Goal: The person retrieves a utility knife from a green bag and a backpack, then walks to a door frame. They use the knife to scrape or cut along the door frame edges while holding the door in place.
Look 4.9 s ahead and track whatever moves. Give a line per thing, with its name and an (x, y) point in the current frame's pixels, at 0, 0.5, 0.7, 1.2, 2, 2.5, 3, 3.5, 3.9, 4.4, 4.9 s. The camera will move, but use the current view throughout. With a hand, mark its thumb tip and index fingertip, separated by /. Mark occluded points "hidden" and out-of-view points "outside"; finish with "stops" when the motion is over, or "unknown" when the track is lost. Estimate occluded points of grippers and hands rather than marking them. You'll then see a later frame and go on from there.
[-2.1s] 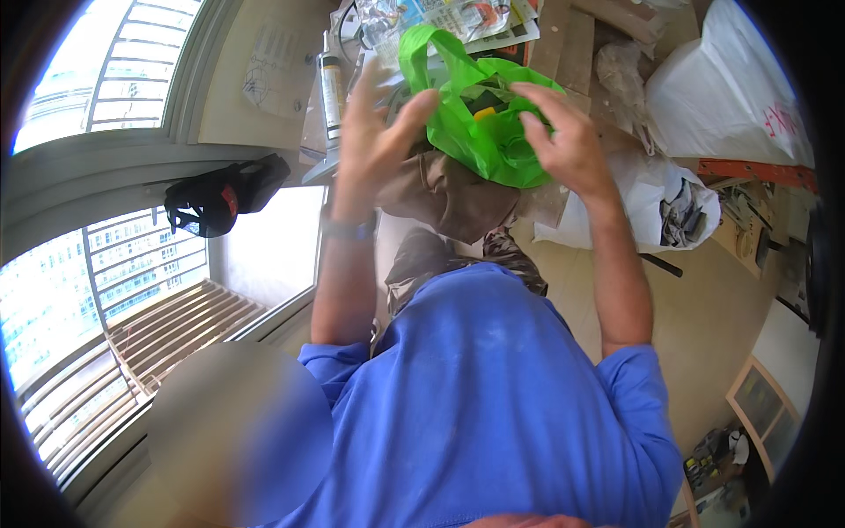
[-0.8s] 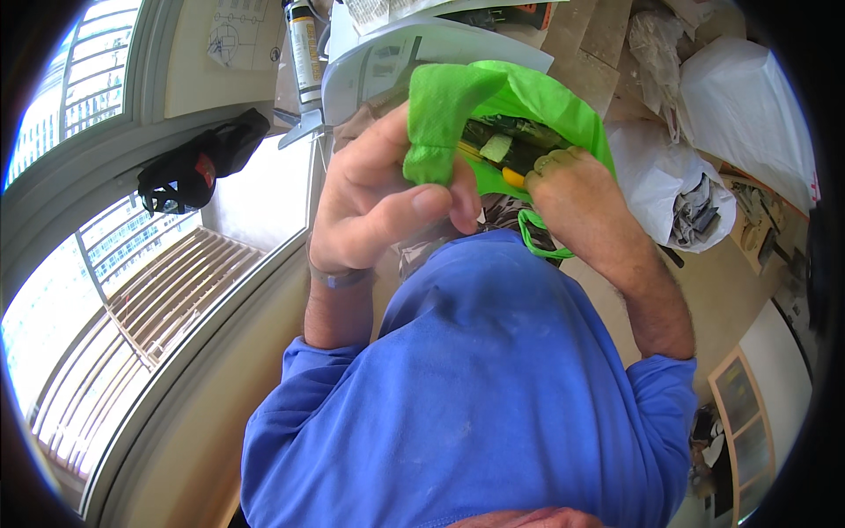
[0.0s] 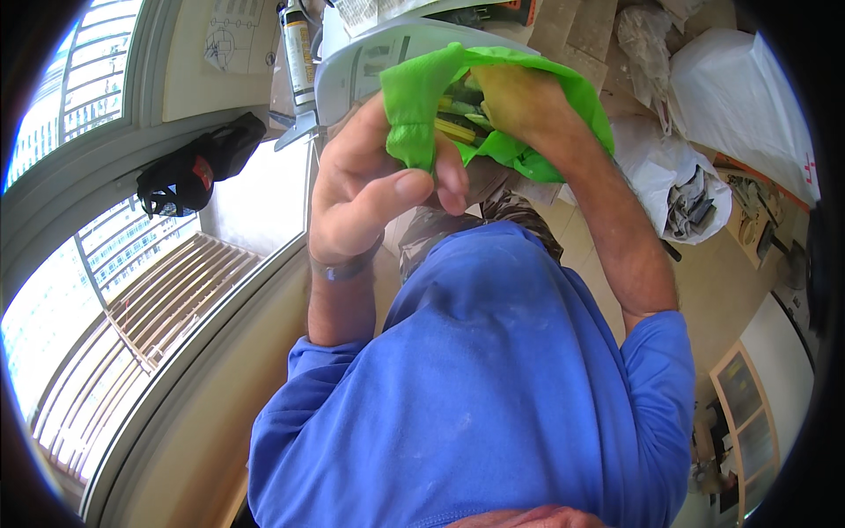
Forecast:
green fabric bag: (495, 106) (497, 111) (500, 109) (510, 117) (489, 118) (499, 115) (516, 107) (513, 110) (510, 119) (519, 137) (517, 136)
left hand: (413, 186)/(433, 78) (411, 177)/(435, 72) (417, 176)/(441, 69) (438, 185)/(468, 81) (462, 200)/(498, 97) (464, 193)/(503, 92) (441, 195)/(479, 94) (439, 189)/(471, 80) (442, 210)/(478, 78) (461, 227)/(509, 111) (449, 207)/(500, 103)
right hand: (491, 96)/(482, 81) (514, 162)/(505, 158) (515, 172)/(507, 166) (518, 186)/(505, 177) (532, 200)/(531, 199) (531, 177)/(529, 172) (510, 88)/(505, 80) (531, 113)/(519, 93) (557, 163)/(553, 149) (535, 197)/(530, 175) (535, 187)/(531, 172)

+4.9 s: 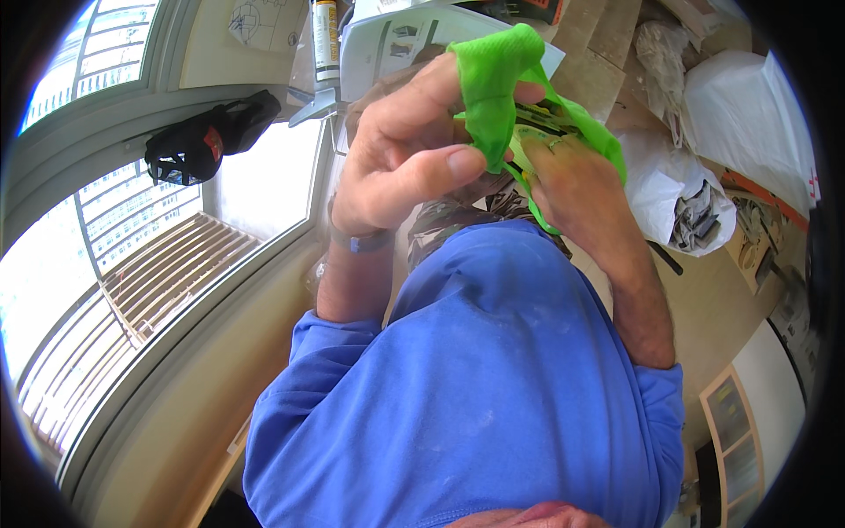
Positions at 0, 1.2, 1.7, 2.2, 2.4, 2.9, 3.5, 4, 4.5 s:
green fabric bag: (531, 112) (559, 113) (562, 112) (552, 114) (545, 110) (560, 129) (547, 142) (543, 141) (548, 147)
left hand: (465, 159)/(518, 70) (514, 122)/(553, 74) (513, 125)/(555, 78) (498, 104)/(545, 30) (496, 120)/(548, 41) (495, 174)/(556, 80) (467, 189)/(535, 82) (404, 196)/(476, 109) (406, 214)/(469, 141)
right hand: (543, 174)/(540, 159) (508, 62)/(501, 61) (515, 66)/(505, 63) (554, 125)/(545, 113) (548, 151)/(543, 138) (602, 126)/(597, 99) (582, 210)/(613, 164) (659, 232)/(657, 221) (693, 202)/(663, 194)

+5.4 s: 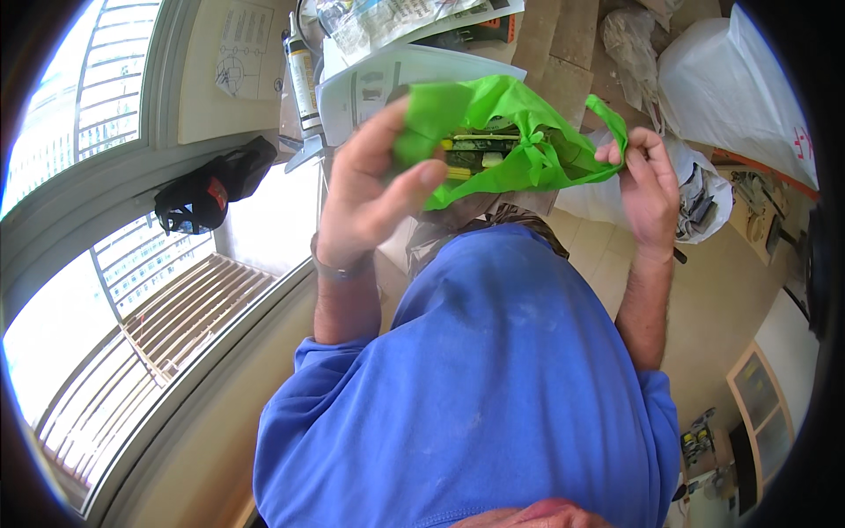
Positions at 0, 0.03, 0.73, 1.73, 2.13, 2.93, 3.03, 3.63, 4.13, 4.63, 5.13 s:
green fabric bag: (504, 140) (510, 139) (462, 138) (497, 145) (499, 146) (494, 118) (498, 118) (492, 143) (506, 144) (502, 135) (494, 134)
left hand: (429, 166)/(423, 101) (444, 174)/(442, 114) (603, 168)/(595, 158) (532, 148)/(541, 141) (529, 108)/(525, 132) (430, 75)/(443, 84) (445, 74)/(453, 78) (482, 93)/(485, 85) (511, 107)/(514, 93) (504, 123)/(509, 106) (500, 87)/(498, 92)
right hand: (641, 156)/(624, 137) (638, 151)/(622, 130) (575, 170)/(562, 144) (567, 171)/(566, 166) (546, 150)/(550, 129) (572, 152)/(569, 141) (572, 143)/(570, 131) (512, 127)/(500, 107) (505, 135)/(501, 117) (523, 123)/(515, 121) (515, 106)/(519, 86)

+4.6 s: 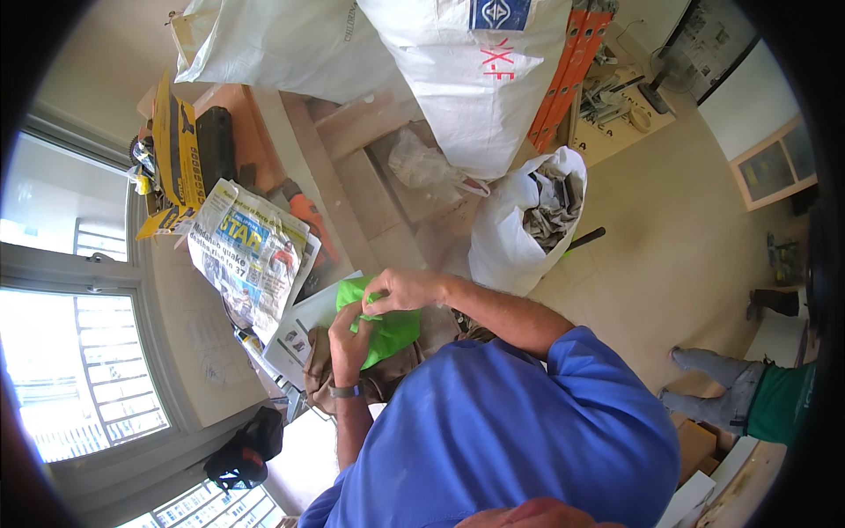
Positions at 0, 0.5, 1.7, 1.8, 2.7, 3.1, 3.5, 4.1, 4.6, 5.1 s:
green fabric bag: (380, 322) (379, 325) (363, 311) (365, 311) (375, 299) stops
left hand: (369, 318)/(365, 305) (350, 300)/(356, 301) (336, 277)/(332, 266) (351, 288)/(340, 266) (498, 264)/(496, 239) (773, 371)/(775, 373) (787, 210)/(791, 217) (705, 94)/(698, 81) (645, 27)/(635, 16) outside
right hand: (370, 313)/(370, 313) (364, 304)/(356, 292) (378, 306)/(374, 295) (381, 303)/(375, 291) (610, 407)/(602, 404) (665, 347)/(659, 346) (745, 348)/(741, 351) (704, 235)/(699, 239) (665, 186)/(658, 185) (646, 130)/(645, 133)

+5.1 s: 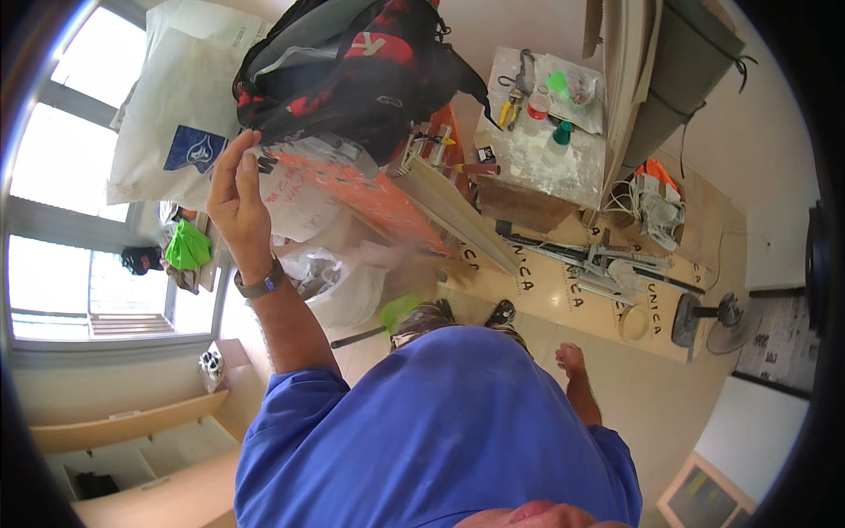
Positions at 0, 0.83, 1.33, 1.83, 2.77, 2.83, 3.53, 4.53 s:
black and red backpack: (354, 77) (354, 77) (357, 81) (359, 84) (376, 94) (373, 94) (361, 98) (369, 100)
translucent plastic sleeve: hidden (290, 61) (307, 58) (324, 39) (331, 51) (329, 51) (331, 56) (335, 58)
left hand: (248, 156)/(248, 134) (296, 112)/(283, 79) (298, 108)/(293, 73) (283, 146)/(283, 143) (333, 134)/(343, 120) (326, 133)/(339, 123) (291, 160)/(315, 143) (299, 69)/(285, 24)
right hand: (561, 347)/(558, 348) (471, 58)/(476, 18) (354, 44)/(348, 39) (368, 16)/(362, 12) (382, 30)/(367, 27) (375, 29)/(366, 25) (378, 34)/(366, 30) (383, 41)/(365, 41)

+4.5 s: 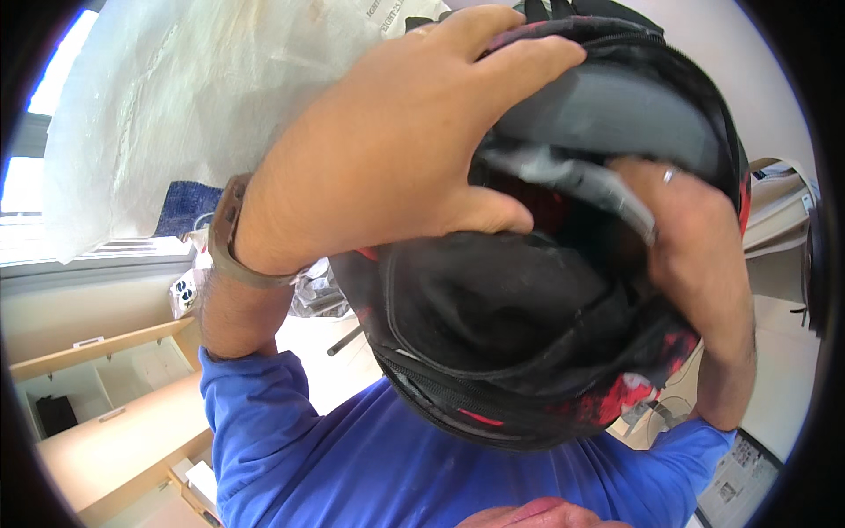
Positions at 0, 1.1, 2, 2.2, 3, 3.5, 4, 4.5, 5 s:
black and red backpack: (548, 238) (540, 186) (543, 232) (536, 208) (544, 181) (538, 194) (546, 187) (559, 190) (563, 241)
translucent plastic sleeve: (570, 178) (583, 146) (561, 112) (564, 126) (575, 141) (554, 148) (564, 153) (585, 153) (593, 136)
left hand: (507, 170)/(555, 46) (501, 42)/(516, 14) outside (612, 10)/outside (536, 16)/outside (488, 12)/outside (508, 14)/outside (545, 22)/outside (567, 2)/outside
right hand: (648, 213)/(626, 182) (547, 202)/(542, 174) (483, 267)/(496, 236) (521, 242)/(517, 222) (558, 205)/(557, 177) (543, 205)/(544, 175) (535, 200)/(535, 167) (537, 188)/(534, 160) (618, 242)/(613, 216)

